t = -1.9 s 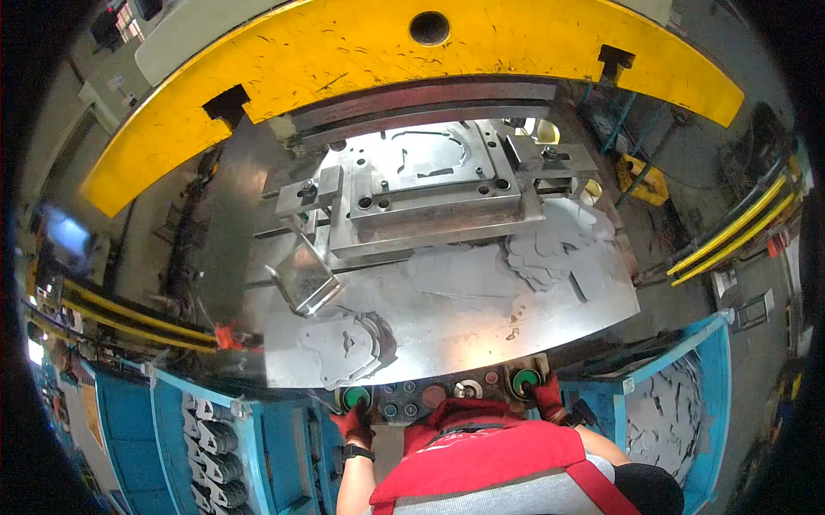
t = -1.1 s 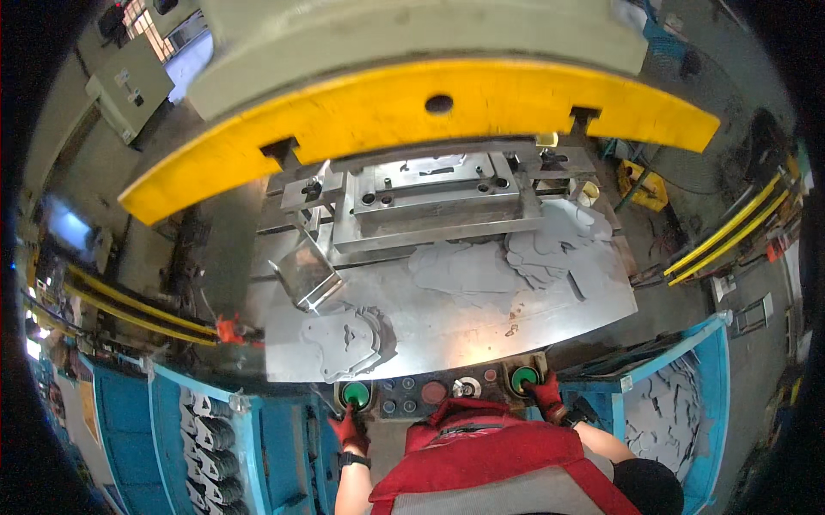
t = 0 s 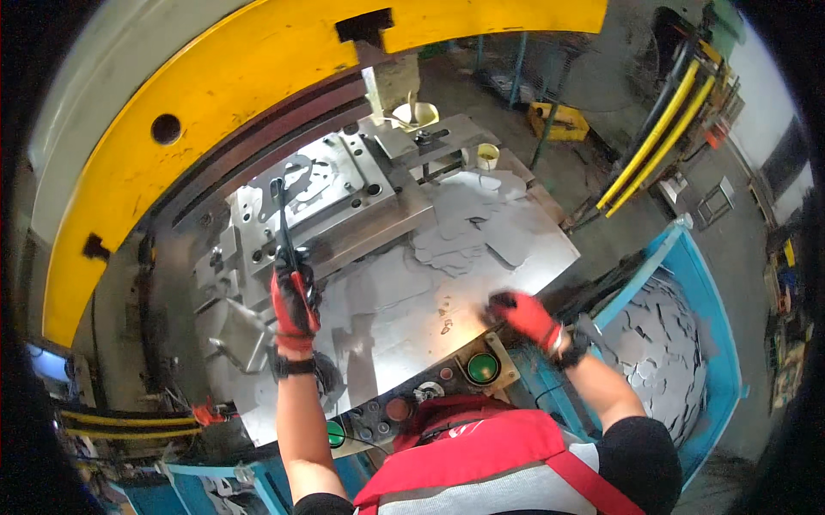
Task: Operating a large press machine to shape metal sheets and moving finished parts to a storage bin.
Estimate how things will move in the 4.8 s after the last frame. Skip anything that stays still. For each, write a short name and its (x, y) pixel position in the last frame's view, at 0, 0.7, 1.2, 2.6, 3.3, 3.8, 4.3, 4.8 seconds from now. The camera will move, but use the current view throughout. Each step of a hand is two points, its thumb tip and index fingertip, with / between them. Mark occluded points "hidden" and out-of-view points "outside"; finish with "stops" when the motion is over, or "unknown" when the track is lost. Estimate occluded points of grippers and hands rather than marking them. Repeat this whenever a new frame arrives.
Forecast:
long metal pickup tool with red handles: (284, 229) (314, 443) (283, 421) (279, 457) (294, 464) (307, 465) (326, 433) (315, 410)
flat gray metal plate: (303, 182) (291, 394) stops
flat gray metal plate: hidden (456, 225) (438, 224) (297, 187) stops
left hand: (281, 261)/(300, 259) (325, 462)/(340, 456) (306, 450)/(315, 441) (288, 468)/(294, 460) (308, 476)/(305, 463) (324, 459)/(320, 463) (347, 417)/(330, 439) (337, 441)/(325, 440)
right hand: (493, 308)/(494, 299) (469, 193)/(484, 178) (485, 198)/(487, 209) (352, 218)/(354, 185) (295, 210)/(299, 180) (444, 307)/(433, 291) (458, 337)/(454, 320) (476, 368)/(491, 348)

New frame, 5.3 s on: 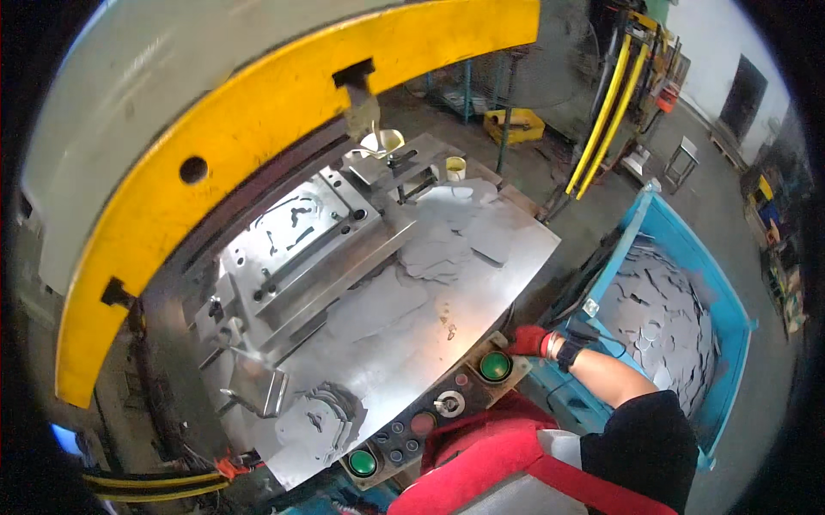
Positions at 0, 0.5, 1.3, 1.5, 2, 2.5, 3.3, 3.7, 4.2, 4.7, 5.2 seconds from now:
long metal pickup tool with red handles: (318, 407) (291, 350) (323, 414) (339, 469) (329, 481) (323, 498) (352, 477) (348, 479) (348, 484) (368, 428) (320, 452)
flat gray metal plate: (284, 221) (284, 221) (297, 353) (304, 420) stops
flat gray metal plate: hidden (433, 252) (442, 252) (454, 279) (308, 219) (285, 221) (280, 240) stops
left hand: (348, 479)/(338, 480) (303, 383)/(322, 369) (348, 444)/(355, 437) (359, 485)/(374, 480) (352, 503)/(367, 493) (341, 510)/(355, 500) (374, 457)/(361, 471) (372, 458)/(358, 472) (358, 479)/(360, 480) (370, 457)/(356, 449) (345, 467)/(332, 464)
right hand: (501, 352)/(510, 340) (421, 234)/(429, 199) (476, 243)/(476, 241) (491, 252)/(485, 248) (342, 201)/(336, 187) (311, 206)/(315, 189) (504, 359)/(508, 331) stops

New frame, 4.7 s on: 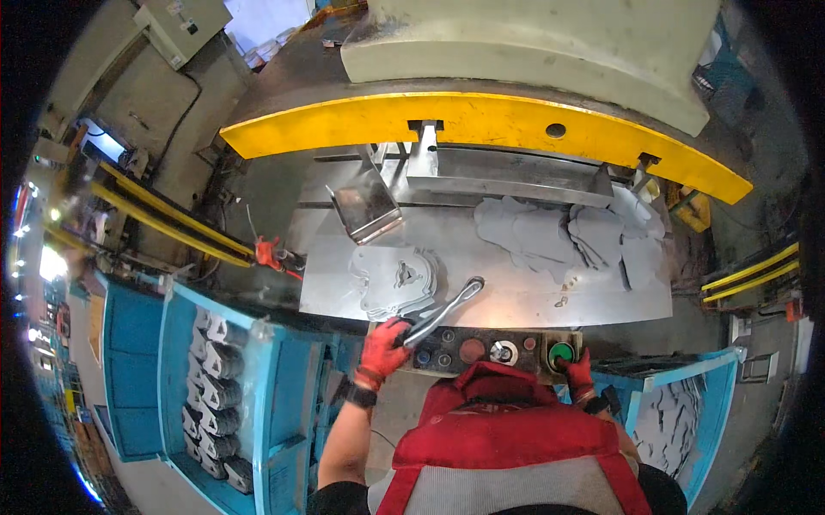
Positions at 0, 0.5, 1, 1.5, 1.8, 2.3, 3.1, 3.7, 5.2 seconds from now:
long metal pickup tool with red handles: (432, 318) (373, 305) (335, 343) (348, 341) (348, 339) (329, 359) (320, 341) (498, 149) (353, 348)
flat gray metal plate: (518, 113) (518, 113) (518, 113) (518, 113) (518, 113) (518, 113) (518, 113) (517, 111) (388, 270)
flat gray metal plate: hidden hidden hidden hidden hidden hidden (595, 235) (600, 238) (525, 110)
left hand: (409, 342)/(405, 326) (381, 334)/(373, 322) (369, 346)/(347, 345) (389, 348)/(361, 349) (391, 346)/(364, 346) (337, 367)/(340, 363) (333, 363)/(345, 363) (486, 157)/(501, 176) (355, 372)/(376, 375)
right hand: (556, 361)/(581, 346) (556, 362)/(577, 347) (552, 361)/(579, 348) (549, 363)/(580, 350) (551, 364)/(580, 353) (578, 350)/(583, 347) (594, 226)/(610, 209) (608, 215)/(614, 215) (540, 111)/(559, 96)

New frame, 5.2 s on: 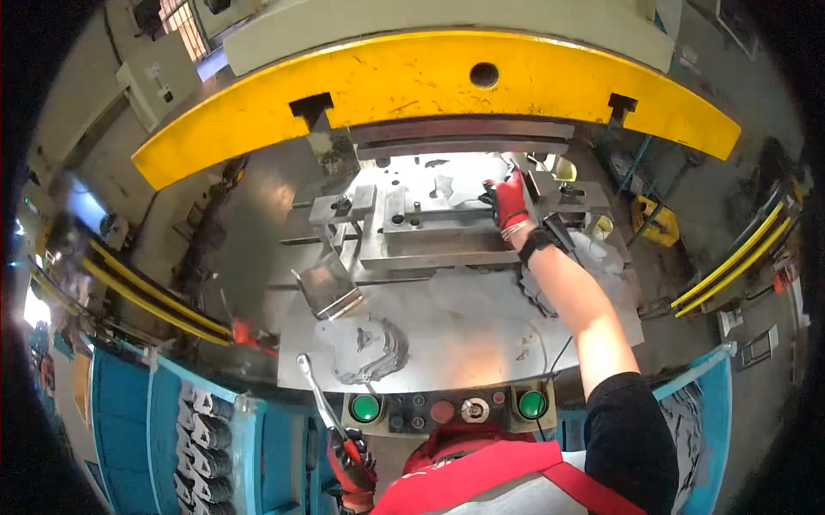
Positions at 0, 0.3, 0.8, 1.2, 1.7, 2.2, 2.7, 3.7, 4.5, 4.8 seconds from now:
long metal pickup tool with red handles: (329, 415) (306, 426) (317, 430) (335, 409) (337, 410) (328, 427) (361, 302) (351, 376) (316, 410) (291, 418)
flat gray metal plate: (469, 179) (462, 177) (458, 183) (458, 183) (458, 183) (458, 183) (458, 183) (361, 309) (357, 342) (357, 342)
flat gray metal plate: hidden hidden hidden hidden hidden hidden (550, 289) (574, 313) (472, 178) (464, 180)
left hand: (332, 436)/(353, 439) (311, 447)/(330, 443) (329, 430)/(327, 425) (366, 410)/(340, 407) (370, 410)/(333, 406) (334, 421)/(331, 417) (355, 326)/(376, 322) (358, 406)/(372, 411) (320, 433)/(339, 431) (305, 441)/(312, 432)
right hand: (483, 178)/(501, 159) (469, 178)/(487, 162) (566, 315)/(572, 302) (528, 408)/(549, 396) (528, 410)/(552, 397) (538, 404)/(546, 398) (564, 290)/(585, 282) (606, 293)/(606, 283) (494, 168)/(501, 165) (488, 171)/(492, 171)

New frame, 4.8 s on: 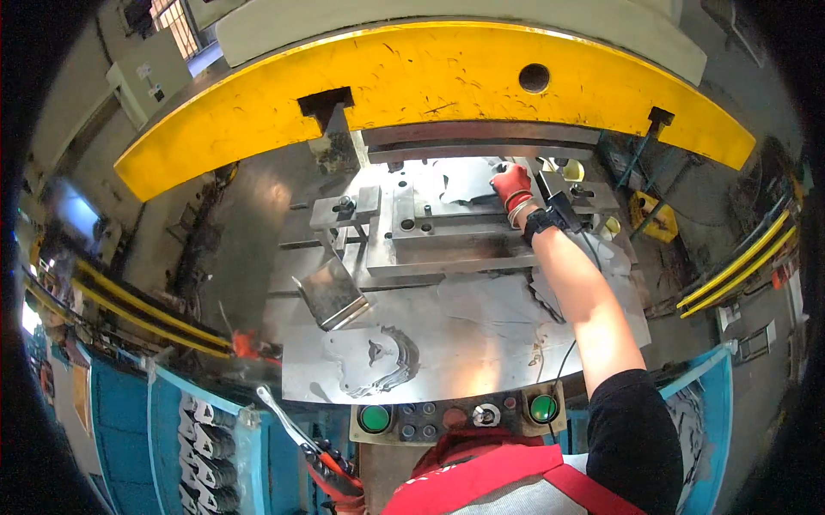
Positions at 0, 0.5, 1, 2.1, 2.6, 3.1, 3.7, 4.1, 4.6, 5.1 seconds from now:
long metal pickup tool with red handles: (299, 435) (334, 439) (339, 423) (294, 430) (451, 227) (386, 304) (353, 413) (315, 438) (311, 445) (332, 431)
flat gray metal plate: (469, 182) (470, 183) (470, 183) (470, 183) (470, 183) (414, 226) (368, 359) stops
flat gray metal plate: hidden hidden hidden hidden (555, 289) (574, 312) (526, 209) (473, 177) (462, 185) (462, 185)
left hand: (315, 458)/(321, 448) (343, 434)/(337, 430) (371, 419)/(341, 422) (321, 441)/(309, 430) (443, 233)/(457, 250) (381, 335)/(406, 345) (368, 445)/(373, 443) (320, 461)/(337, 455) (325, 447)/(322, 444) (350, 421)/(349, 414)
right hand: (494, 172)/(497, 171) (585, 361)/(592, 351) (535, 413)/(562, 399) (585, 302)/(591, 298) (569, 280)/(585, 265) (606, 307)/(599, 293) (549, 215)/(549, 201) (487, 173)/(494, 161) (537, 273)/(540, 258) (535, 410)/(553, 397)

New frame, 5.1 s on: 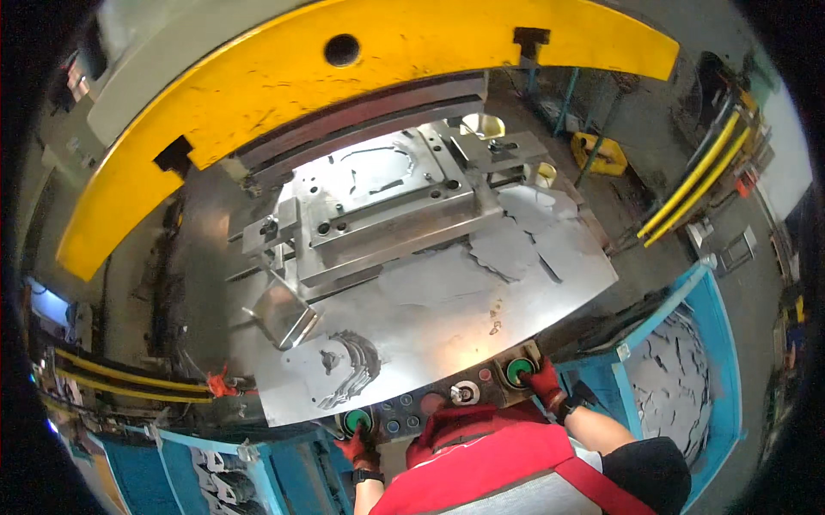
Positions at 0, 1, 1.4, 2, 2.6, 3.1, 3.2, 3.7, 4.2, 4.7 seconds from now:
long metal pickup tool with red handles: (335, 435) (337, 456) (297, 395) (382, 213) (327, 383) (330, 416) (322, 419) (303, 447) (312, 448) (339, 428)
flat gray metal plate: (376, 173) (376, 173) (376, 173) (401, 165) (327, 298) (330, 355) stops
flat gray metal plate: hidden (513, 252) (513, 252) (513, 252) (531, 244) (494, 236) (471, 221) (402, 160) (397, 166) (397, 166)
left hand: (349, 422)/(349, 416) (348, 441)/(338, 437) (320, 409)/(314, 394) (376, 221)/(393, 235) (330, 418)/(354, 413) (344, 443)/(355, 441) (339, 444)/(351, 443) (311, 465)/(331, 458) (335, 454)/(325, 452) (367, 417)/(339, 419)
right hand: (524, 376)/(541, 359) (543, 364)/(546, 348) (513, 247)/(526, 219) (508, 245)/(515, 219) (547, 229)/(545, 225) (537, 233)/(526, 210) (512, 217)/(504, 193) (405, 159)/(434, 136) (436, 224)/(430, 205) (531, 373)/(537, 359)

